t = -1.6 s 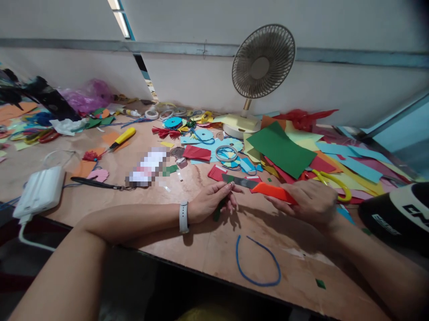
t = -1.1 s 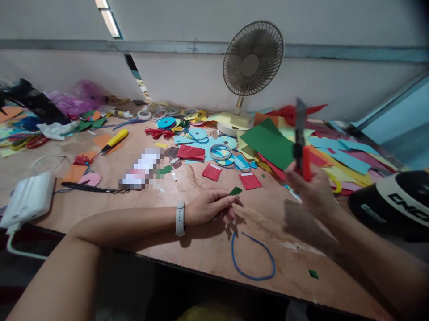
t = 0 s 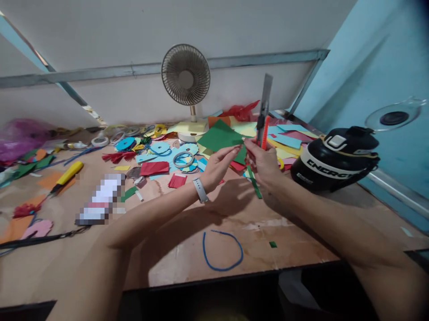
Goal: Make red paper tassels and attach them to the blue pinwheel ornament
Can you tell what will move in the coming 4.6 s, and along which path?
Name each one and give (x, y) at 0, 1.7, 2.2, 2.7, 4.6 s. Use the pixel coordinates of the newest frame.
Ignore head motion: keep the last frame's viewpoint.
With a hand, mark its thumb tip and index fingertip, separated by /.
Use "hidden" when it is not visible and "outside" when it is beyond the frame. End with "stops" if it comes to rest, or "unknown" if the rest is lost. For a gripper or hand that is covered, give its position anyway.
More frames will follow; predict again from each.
orange utility knife: (263, 120) (224, 177) (225, 178) (222, 180) (237, 175)
small green paper strip: (249, 172) (185, 183) (186, 184) (188, 187) (193, 192)
left hand: (240, 152)/(244, 148) (190, 187)/(192, 193) (191, 191)/(191, 196) (193, 194)/(196, 197) (204, 200)/(200, 206)
right hand: (243, 139)/(249, 145) (233, 178)/(234, 174) stops

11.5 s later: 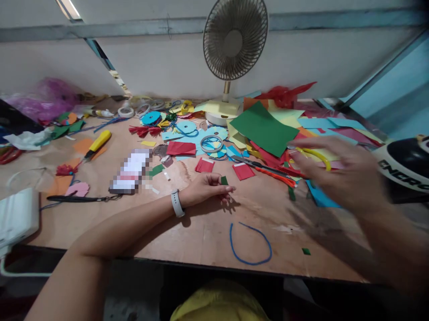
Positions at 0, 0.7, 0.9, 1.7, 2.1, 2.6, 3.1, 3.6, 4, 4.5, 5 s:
small green paper strip: (224, 181) (227, 185) (224, 186) (224, 204) (224, 199) stops
small green paper strip: hidden hidden (239, 177) (255, 194) stops
thin white tape roll: (212, 144) (212, 144) (212, 144) (212, 144) (212, 144) (212, 144) (220, 124) (222, 133) (227, 152) (218, 145) (218, 139)
left hand: (237, 190)/(225, 194) (239, 193)/(224, 195) (236, 198)/(220, 198) (220, 207)/(225, 195) (224, 200)/(222, 197) (223, 182)/(216, 182) (216, 163)/(215, 154) (236, 157)/(236, 140) (232, 150)/(229, 155) (226, 155)/(221, 159) (230, 157)/(219, 159)
right hand: (292, 159)/(284, 152) (230, 176)/(233, 181) (238, 168)/(243, 173) (249, 182)/(253, 184) (237, 161)/(238, 162) (221, 143)/(219, 146) (224, 124)/(226, 126) (234, 142)/(235, 142) (243, 156)/(240, 154) (248, 143)/(246, 143) (238, 155)/(236, 155)

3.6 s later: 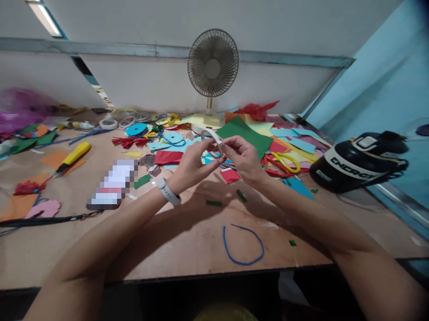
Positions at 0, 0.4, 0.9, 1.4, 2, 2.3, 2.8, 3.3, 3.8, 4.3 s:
thin white tape roll: (211, 138) (217, 153) (208, 149) (207, 144) hidden hidden hidden (184, 194) (190, 195) (193, 193)
left hand: (225, 160)/(223, 145) (221, 151)/(218, 157) (216, 158)/(211, 163) (219, 161)/(209, 163) (220, 163)/(212, 162) (215, 178)/(211, 177) (202, 194)/(207, 189) (194, 202)/(200, 197) (200, 202)/(207, 197) (206, 202)/(210, 197)
right hand: (222, 145)/(223, 146) (231, 156)/(228, 156) (234, 146)/(232, 147) (226, 158)/(224, 159) (225, 163)/(229, 164) (227, 174)/(232, 177) (226, 209)/(223, 197) (225, 202)/(216, 199) (228, 204)/(220, 198) (230, 203)/(221, 199)

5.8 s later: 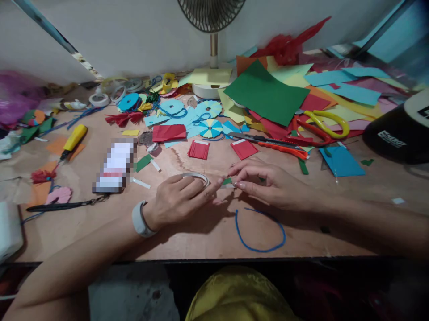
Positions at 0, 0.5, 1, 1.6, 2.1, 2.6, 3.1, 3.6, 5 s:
thin white tape roll: (194, 182) (188, 178) (189, 176) (192, 174) stops
left hand: (214, 193)/(223, 182) (210, 190)/(217, 183) (210, 187)/(213, 184) (216, 186)/(211, 187) (215, 186)/(210, 187) (215, 186)/(212, 186) (215, 188)/(214, 183) (214, 188)/(215, 183) (205, 193)/(221, 183)
right hand: (239, 184)/(238, 193) (231, 177)/(236, 187) (237, 168)/(231, 171) (244, 179)/(235, 178) (244, 179)/(235, 176) (244, 179)/(233, 177) (243, 180)/(233, 176) (234, 212)/(221, 180) (232, 212)/(221, 179)

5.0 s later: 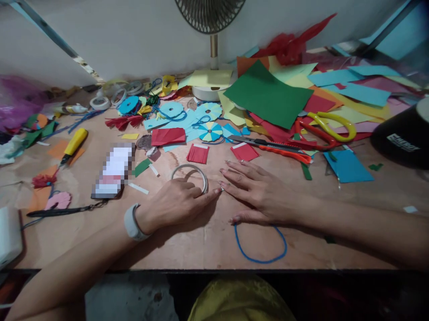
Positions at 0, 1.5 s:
left hand: (202, 199)/(219, 189) (201, 195)/(207, 187)
right hand: (231, 219)/(220, 185) (281, 136)/(276, 135)

